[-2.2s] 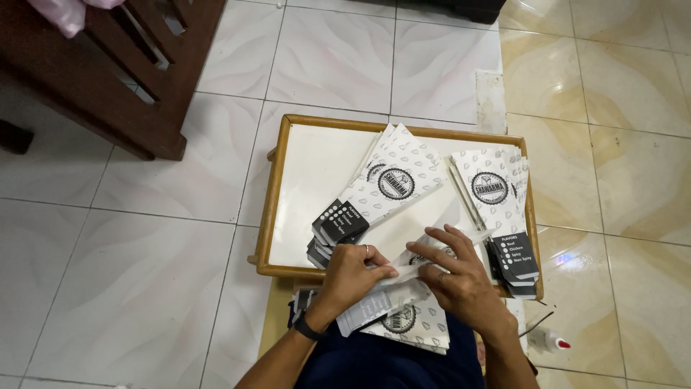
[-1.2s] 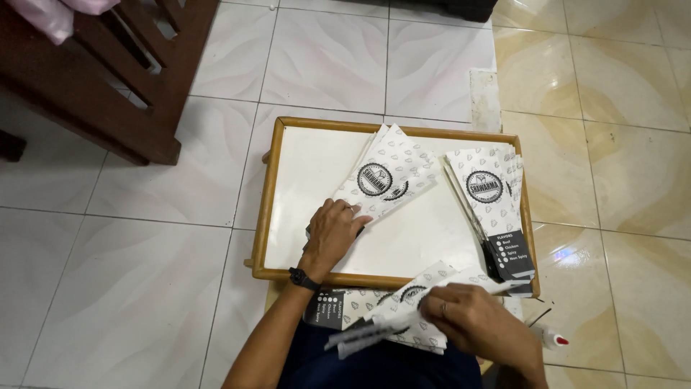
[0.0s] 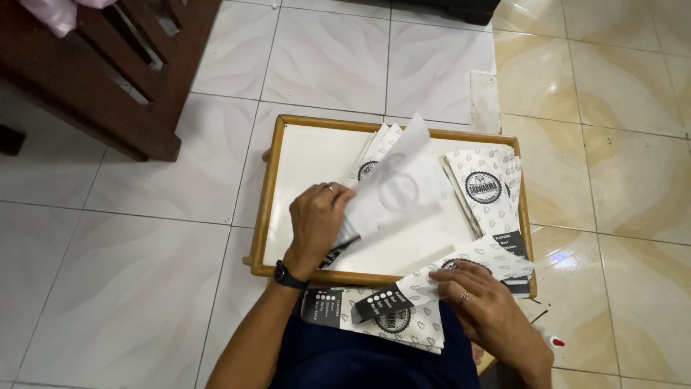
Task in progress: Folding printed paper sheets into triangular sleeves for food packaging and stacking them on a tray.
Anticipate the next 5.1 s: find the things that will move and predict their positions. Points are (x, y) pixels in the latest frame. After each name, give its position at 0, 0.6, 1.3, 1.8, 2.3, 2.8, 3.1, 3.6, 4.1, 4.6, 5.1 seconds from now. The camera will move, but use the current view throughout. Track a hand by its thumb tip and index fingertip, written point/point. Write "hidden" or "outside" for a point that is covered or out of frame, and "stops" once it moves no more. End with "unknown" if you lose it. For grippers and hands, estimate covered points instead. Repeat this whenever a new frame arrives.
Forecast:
folded printed paper sheets: (443, 277) (408, 268) (405, 263) (404, 291) (389, 209) (373, 193) (376, 194) (376, 194) (376, 194) hidden hidden
folded printed paper sheets: (378, 317) (378, 317) (378, 317) (378, 317) (378, 317) (378, 317) (374, 299) (385, 285) (391, 304) (407, 337) (415, 350)
printed shawarma wrapper: (383, 194) (360, 191) (360, 191) hidden hidden hidden hidden hidden hidden hidden hidden
printed shawarma wrapper: hidden hidden hidden hidden hidden hidden hidden hidden hidden (384, 206) (376, 191)
left hand: (352, 194)/(347, 193) (400, 261)/(391, 257) (386, 255)/(381, 249) (345, 190)/(339, 189) (309, 212)/(307, 204) (378, 330)/(380, 306) (367, 326)/(377, 310) (384, 290)/(384, 288) (400, 285)/(392, 275) (367, 174)/(358, 169) (389, 224)/(361, 214)
right hand: (442, 298)/(444, 295) (420, 268)/(417, 258) (410, 262)/(416, 259) (425, 312)/(422, 302) (413, 210)/(402, 216) (376, 228)/(377, 215) (397, 248)/(397, 236) (417, 262)/(420, 247) (404, 283)/(413, 270) (414, 358)/(411, 350) (420, 322)/(423, 319)

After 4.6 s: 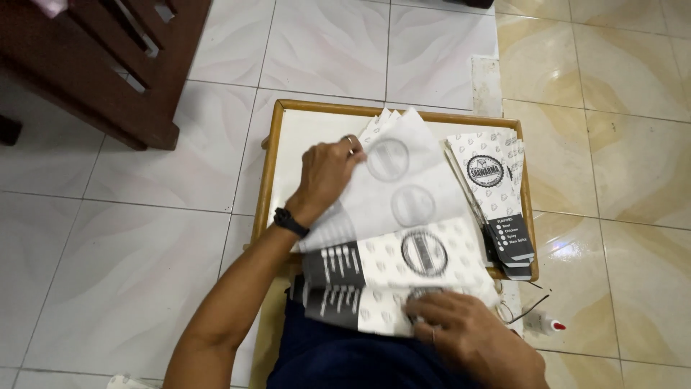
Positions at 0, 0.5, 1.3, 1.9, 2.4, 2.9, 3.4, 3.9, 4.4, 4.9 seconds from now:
folded printed paper sheets: (402, 279) (396, 314) (400, 265) (407, 246) (400, 274) (404, 264) (408, 242) (399, 250) (404, 258) (416, 250)
printed shawarma wrapper: (383, 189) (376, 176) (372, 173) (372, 173) hidden hidden hidden hidden hidden hidden
printed shawarma wrapper: hidden hidden hidden hidden (390, 192) (376, 181) (374, 181) (374, 181) hidden hidden
left hand: (367, 157)/(357, 153) (389, 209)/(361, 200) (394, 249)/(391, 246) (391, 227)/(387, 226) (360, 163)/(362, 161) (376, 209)/(359, 195) (398, 247)/(398, 245) (401, 251)/(396, 242) (347, 149)/(345, 147) (380, 205)/(369, 208)
right hand: (414, 339)/(411, 331) (420, 304)/(423, 301) (417, 254)/(414, 238) (415, 259)/(420, 264) (417, 321)/(415, 314) (417, 283)/(414, 279) (419, 248)/(412, 232) (415, 250)/(413, 238) (421, 305)/(409, 297) (436, 268)/(421, 263)

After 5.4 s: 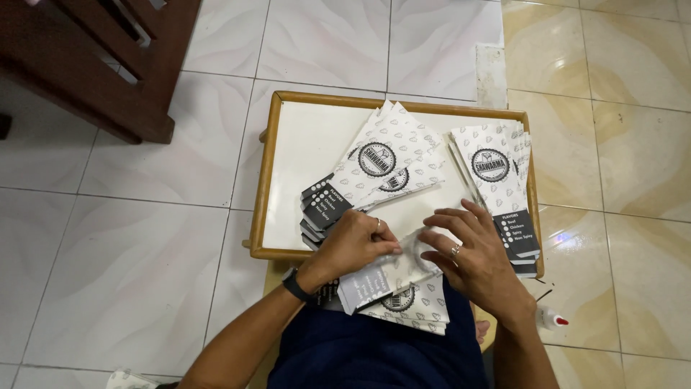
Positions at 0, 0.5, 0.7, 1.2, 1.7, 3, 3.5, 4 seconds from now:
folded printed paper sheets: (405, 266) (411, 252) (413, 258) (426, 261) (409, 244) (423, 270) (410, 244) (413, 241)
printed shawarma wrapper: hidden (409, 214) (383, 173) (369, 171) (369, 170) hidden hidden hidden
left hand: (399, 251)/(398, 245) (389, 225)/(383, 220) (345, 154)/(342, 151) (370, 205)/(354, 199) (399, 242)/(395, 243) (372, 202)/(348, 202) (401, 248)/(396, 243) (391, 235)/(391, 236)
right hand: (421, 252)/(415, 236) (416, 266)/(424, 264) (437, 304)/(429, 295) (443, 269)/(432, 273) (412, 246)/(409, 233) (446, 272)/(427, 276) (419, 243)/(418, 232) (419, 251)/(427, 257)

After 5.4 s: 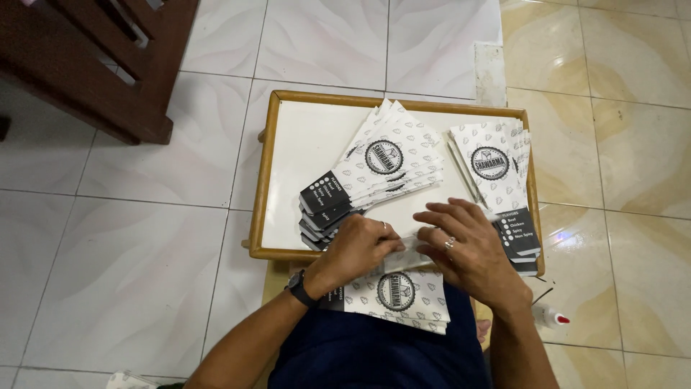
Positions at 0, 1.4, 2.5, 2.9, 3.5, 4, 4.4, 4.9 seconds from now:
folded printed paper sheets: (410, 249) (409, 247) (411, 246) (415, 246) (417, 261) (425, 252) (413, 232) (367, 171)
printed shawarma wrapper: hidden (356, 147) (371, 174) (371, 174) hidden hidden hidden hidden
left hand: (402, 249)/(401, 246) (354, 165)/(347, 166) (401, 258)/(399, 233) (402, 254)/(391, 246) (348, 153)/(347, 153) (369, 202)/(354, 189) (382, 235)/(380, 217) (358, 212)/(334, 173)
right hand: (413, 248)/(411, 238) (441, 263)/(434, 267) (426, 260)/(426, 263) (422, 257)/(423, 245) (429, 308)/(425, 301) (447, 292)/(438, 281) (435, 214)/(429, 216) (380, 199)/(379, 179)

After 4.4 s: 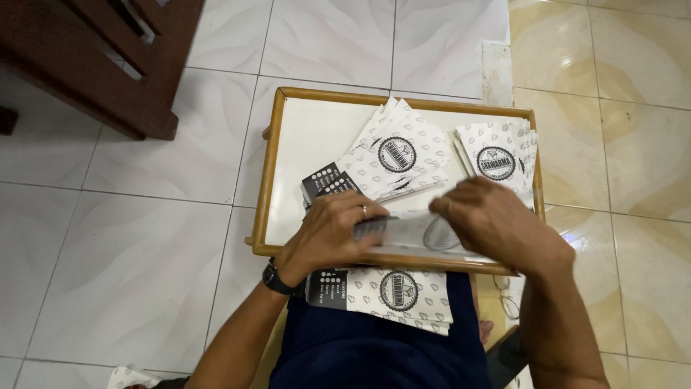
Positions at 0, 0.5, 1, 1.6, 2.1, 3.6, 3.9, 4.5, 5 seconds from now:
folded printed paper sheets: (419, 232) (372, 170) (383, 168) (383, 168) (383, 168) hidden hidden hidden hidden
folded printed paper sheets: (383, 291) (383, 291) (388, 284) (398, 278) (406, 271) (428, 327) (424, 277) (421, 257) (413, 261)
left hand: (387, 234)/(385, 217) (363, 211)/(339, 171) (394, 276)/(394, 264) (395, 276)/(394, 273) (396, 271)/(397, 273) (366, 154)/(362, 150) (393, 201)/(376, 185) (402, 245)/(401, 243) (401, 237)/(400, 234)
right hand: (441, 214)/(435, 216) (385, 198)/(385, 178) (385, 316)/(381, 306) (410, 275)/(405, 260) (422, 260)/(414, 260) (452, 347)/(448, 338) (448, 282)/(442, 285) (432, 243)/(428, 229) (425, 252)/(437, 248)

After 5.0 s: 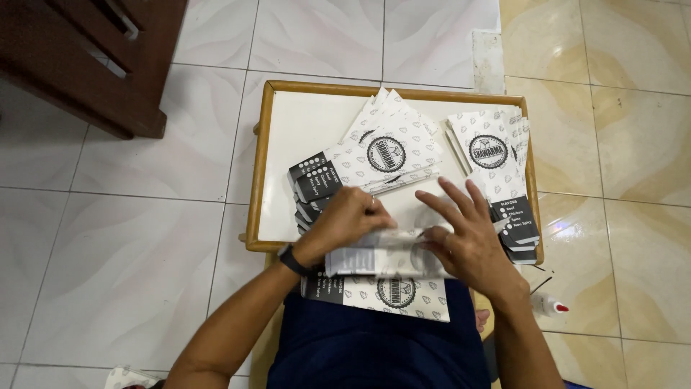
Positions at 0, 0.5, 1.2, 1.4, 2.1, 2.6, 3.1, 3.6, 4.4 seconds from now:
folded printed paper sheets: (405, 252) (429, 283) (412, 237) (402, 249) (404, 263) (406, 245) (410, 225) (411, 235) (414, 234)
printed shawarma wrapper: hidden hidden hidden hidden (379, 158) (366, 148) (366, 148) (366, 148) hidden
printed shawarma wrapper: hidden hidden hidden hidden hidden hidden hidden (400, 182) (361, 145)
left hand: (393, 228)/(391, 225) (349, 149)/(345, 151) (396, 241)/(394, 239) (397, 234)/(396, 230) (352, 129)/(346, 129) (390, 194)/(384, 196) (400, 224)/(396, 223) (375, 169)/(373, 169) (403, 223)/(393, 220)
right hand: (417, 243)/(428, 239) (434, 299)/(431, 295) (422, 236)/(426, 240) (418, 241)/(419, 228) (430, 307)/(420, 302) (459, 259)/(431, 256) (420, 236)/(415, 217) (423, 250)/(424, 235) (439, 244)/(441, 251)

